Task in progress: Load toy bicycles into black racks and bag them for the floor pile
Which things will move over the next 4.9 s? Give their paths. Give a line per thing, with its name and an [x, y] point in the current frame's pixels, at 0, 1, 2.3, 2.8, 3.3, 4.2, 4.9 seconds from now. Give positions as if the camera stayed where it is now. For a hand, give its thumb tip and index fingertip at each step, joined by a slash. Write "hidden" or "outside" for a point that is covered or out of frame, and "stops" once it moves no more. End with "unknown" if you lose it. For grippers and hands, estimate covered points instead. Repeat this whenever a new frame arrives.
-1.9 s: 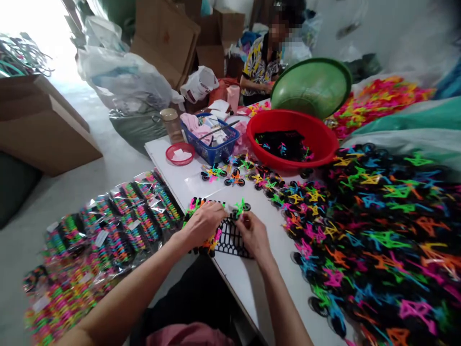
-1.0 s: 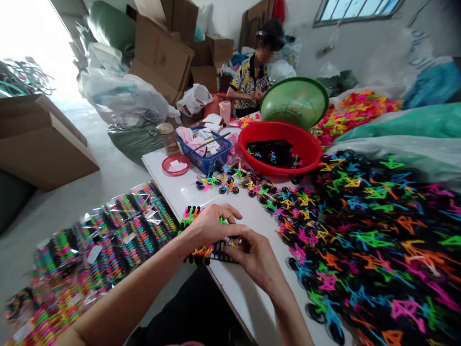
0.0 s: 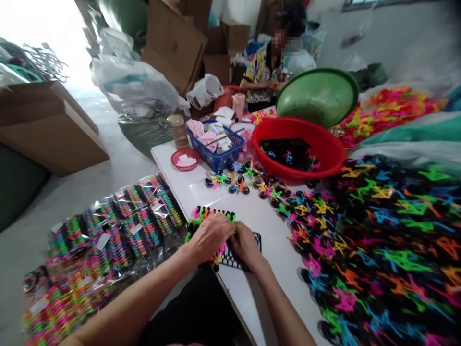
black plastic slotted rack: [225, 245] [227, 241] [224, 227] [228, 239] [233, 244] [233, 242] [229, 245]
pink toy bicycle: hidden hidden [236, 237] [233, 245] [234, 251] [234, 251] hidden
green toy bicycle: hidden hidden hidden hidden [283, 198] hidden [244, 221]
left hand: [234, 229]/[234, 234] [231, 229]/[236, 232] [228, 245]/[234, 237] [233, 258]/[235, 257] [219, 237]/[224, 232] [235, 227]/[241, 221] [247, 231]/[248, 232]
right hand: [234, 231]/[230, 232] [265, 212]/[262, 207] [227, 244]/[225, 239] [233, 252]/[229, 251] [279, 210]/[282, 214] unknown

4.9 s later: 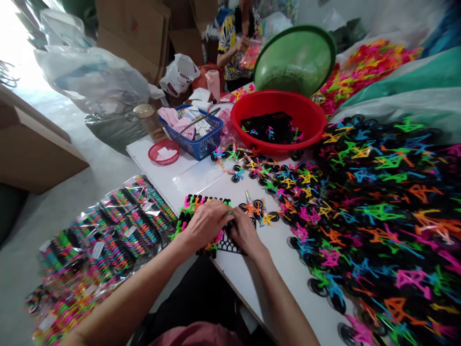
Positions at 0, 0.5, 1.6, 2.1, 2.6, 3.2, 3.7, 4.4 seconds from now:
black plastic slotted rack: [216, 232] [218, 231] [214, 235] [214, 235] [214, 235] [219, 233] [214, 233] [215, 213]
green toy bicycle: [228, 206] [236, 209] [228, 233] [250, 242] [295, 236] [231, 207] [221, 200] [221, 200]
blue toy bicycle: hidden [229, 215] [242, 230] [255, 237] [297, 242] [231, 224] hidden hidden
orange toy bicycle: [251, 210] [251, 210] [251, 210] [251, 210] [251, 210] [251, 210] [241, 202] [250, 186]
left hand: [232, 215]/[233, 215] [224, 217]/[235, 211] [244, 229]/[245, 222] [260, 244]/[252, 236] [216, 212]/[219, 196] [232, 223]/[235, 216] [225, 220]/[228, 223] [224, 200]/[225, 204]
right hand: [232, 221]/[224, 217] [229, 217]/[227, 218] [249, 242]/[249, 225] [262, 251]/[263, 242] [264, 233]/[259, 232] [228, 223]/[223, 219] [244, 189]/[243, 182] [243, 200]/[248, 199]

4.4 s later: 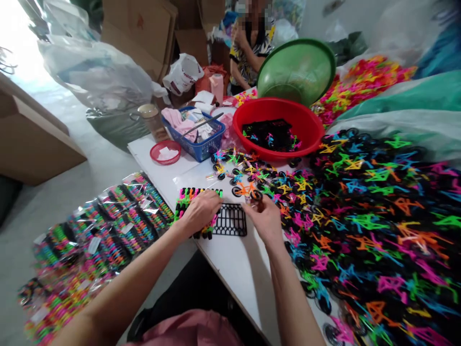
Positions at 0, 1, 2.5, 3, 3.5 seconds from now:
black plastic slotted rack: [212, 217] [211, 221] hidden hidden [208, 233]
orange toy bicycle: [246, 192] [217, 227] hidden hidden hidden
left hand: [222, 205]/[222, 208] [217, 239]/[221, 240] unknown
right hand: [240, 206]/[244, 204] [231, 179]/[230, 177] unknown

